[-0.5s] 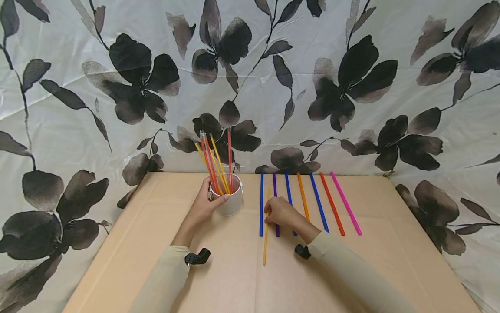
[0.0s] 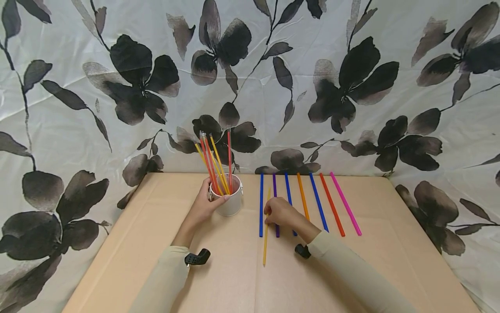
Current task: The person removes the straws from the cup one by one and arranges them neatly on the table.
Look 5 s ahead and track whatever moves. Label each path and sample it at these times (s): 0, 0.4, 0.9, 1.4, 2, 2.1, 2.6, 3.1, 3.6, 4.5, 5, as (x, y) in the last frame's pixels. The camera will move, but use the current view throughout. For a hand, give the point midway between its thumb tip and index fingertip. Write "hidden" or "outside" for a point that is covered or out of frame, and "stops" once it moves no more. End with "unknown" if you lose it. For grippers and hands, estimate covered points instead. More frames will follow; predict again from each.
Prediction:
thin red wrapped straw: (230, 161) (230, 161) (230, 161) (230, 161) (230, 161) (230, 161) (230, 161) (226, 163) (227, 162) (240, 154) (250, 147)
right hand: (263, 220) (264, 220) (262, 213) (251, 193) (242, 182) (238, 180) (229, 177) (224, 176) (225, 177) (236, 161) (245, 152)

